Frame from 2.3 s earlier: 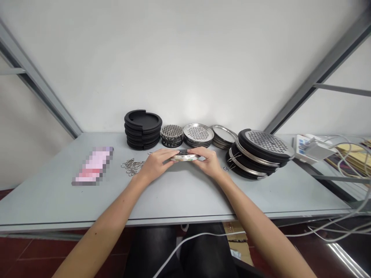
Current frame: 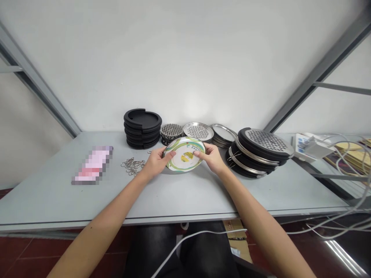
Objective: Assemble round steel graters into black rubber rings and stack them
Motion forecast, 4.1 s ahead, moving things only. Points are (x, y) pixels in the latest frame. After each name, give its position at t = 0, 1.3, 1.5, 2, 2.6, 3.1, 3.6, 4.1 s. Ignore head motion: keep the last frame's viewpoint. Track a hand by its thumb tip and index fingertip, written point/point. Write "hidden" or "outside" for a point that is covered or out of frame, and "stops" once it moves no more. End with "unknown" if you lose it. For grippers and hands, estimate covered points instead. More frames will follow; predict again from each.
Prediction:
left hand: (176, 152)/(177, 152) (177, 152)/(177, 149) (176, 153)/(178, 148) (177, 154)/(178, 148) (178, 157)/(179, 147) (182, 165)/(181, 153) (182, 179)/(184, 161) (183, 176)/(179, 153)
right hand: (195, 153)/(192, 148) (197, 150)/(193, 146) (196, 149)/(193, 146) (194, 151)/(192, 145) (188, 160)/(184, 153) (184, 168)/(182, 155) (191, 151)/(186, 152) (187, 159)/(186, 151)

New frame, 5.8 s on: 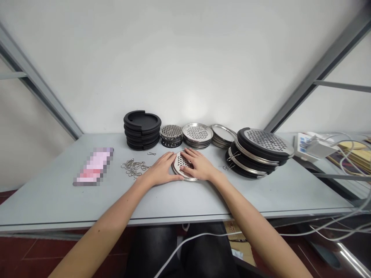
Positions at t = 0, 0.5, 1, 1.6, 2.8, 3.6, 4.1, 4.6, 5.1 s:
round perforated steel grater: (187, 166) (189, 164) (189, 163) (190, 164) (188, 164) (189, 163) (202, 168) (204, 167) (202, 164)
black rubber ring holder: (143, 121) (143, 121) (143, 121) (143, 121) (142, 121) (125, 116) (172, 154) (171, 165) (168, 163)
left hand: (183, 178)/(178, 154) (184, 175)/(181, 154) (182, 173)/(179, 155) (179, 170)/(178, 156) (137, 129)/(139, 123) (128, 129)/(129, 121) (166, 170)/(175, 165) (168, 180)/(177, 174) (168, 179)/(174, 172)
right hand: (180, 168)/(181, 152) (183, 166)/(183, 152) (186, 158)/(184, 152) (188, 156)/(186, 153) (182, 176)/(182, 156) (184, 175)/(182, 155) (198, 150)/(197, 151) (198, 151)/(197, 152) (194, 155)/(193, 154)

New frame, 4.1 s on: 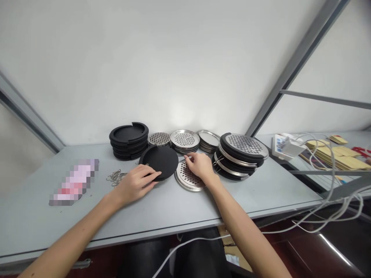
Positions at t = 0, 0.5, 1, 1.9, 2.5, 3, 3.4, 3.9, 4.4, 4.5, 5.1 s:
round perforated steel grater: (191, 175) (192, 173) (190, 170) (189, 169) (187, 171) (187, 171) (187, 170) (187, 171) (187, 170) (187, 171) (189, 166)
black rubber ring holder: (159, 163) (159, 174) (156, 172) (156, 172) (154, 172) (153, 173) stops
left hand: (154, 180)/(162, 174) (157, 190)/(165, 183) (156, 188)/(162, 181) (155, 183)/(157, 170) (146, 176)/(156, 169) (145, 178)/(156, 176) (160, 165)/(164, 164) (165, 177)/(168, 170) (179, 184)/(179, 163) (181, 184)/(181, 162) (181, 176)/(181, 158)
right hand: (186, 157)/(186, 158) (186, 158)/(185, 159) (182, 162)/(182, 161) (182, 159)/(180, 155) (180, 161)/(175, 162) (192, 152)/(185, 153) (190, 156)/(185, 157) (189, 154)/(187, 159) (188, 153)/(187, 159) (188, 152)/(187, 159) (191, 149)/(188, 155)

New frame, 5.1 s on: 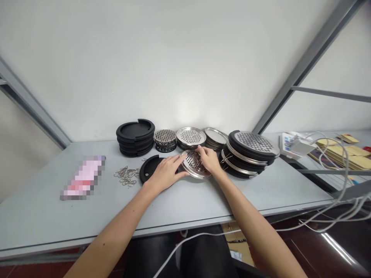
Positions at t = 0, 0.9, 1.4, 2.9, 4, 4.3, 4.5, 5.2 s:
round perforated steel grater: (196, 164) (181, 167) (180, 168) (180, 173) (179, 168) (178, 170) (178, 171) (173, 170)
black rubber ring holder: (158, 171) (159, 173) (158, 174) (166, 173) stops
left hand: (189, 173)/(188, 155) (170, 180)/(171, 165) (170, 175)/(171, 168) (177, 187)/(174, 162) (172, 173)/(166, 153) (171, 170)/(168, 156) (171, 169)/(168, 156) (166, 165)/(168, 155)
right hand: (198, 146)/(194, 152) (188, 152)/(184, 156) (189, 155)/(186, 154) (182, 160)/(180, 159) (184, 157)/(182, 154) (183, 157)/(182, 154) (182, 158)/(181, 154) (178, 169)/(176, 156)

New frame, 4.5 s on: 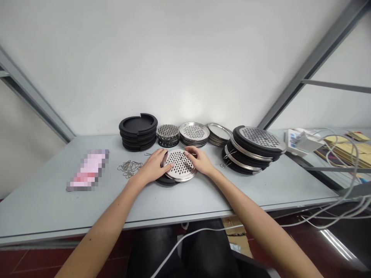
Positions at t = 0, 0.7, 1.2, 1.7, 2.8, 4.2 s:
left hand: (173, 163)/(170, 150) (168, 160)/(170, 150) (165, 182)/(169, 153) (166, 182)/(169, 152) (167, 184)/(168, 151) (166, 181)/(166, 152)
right hand: (185, 153)/(184, 149) (181, 164)/(179, 151) (184, 180)/(179, 153) (184, 182)/(179, 154) (185, 182)/(179, 151) (186, 179)/(181, 149)

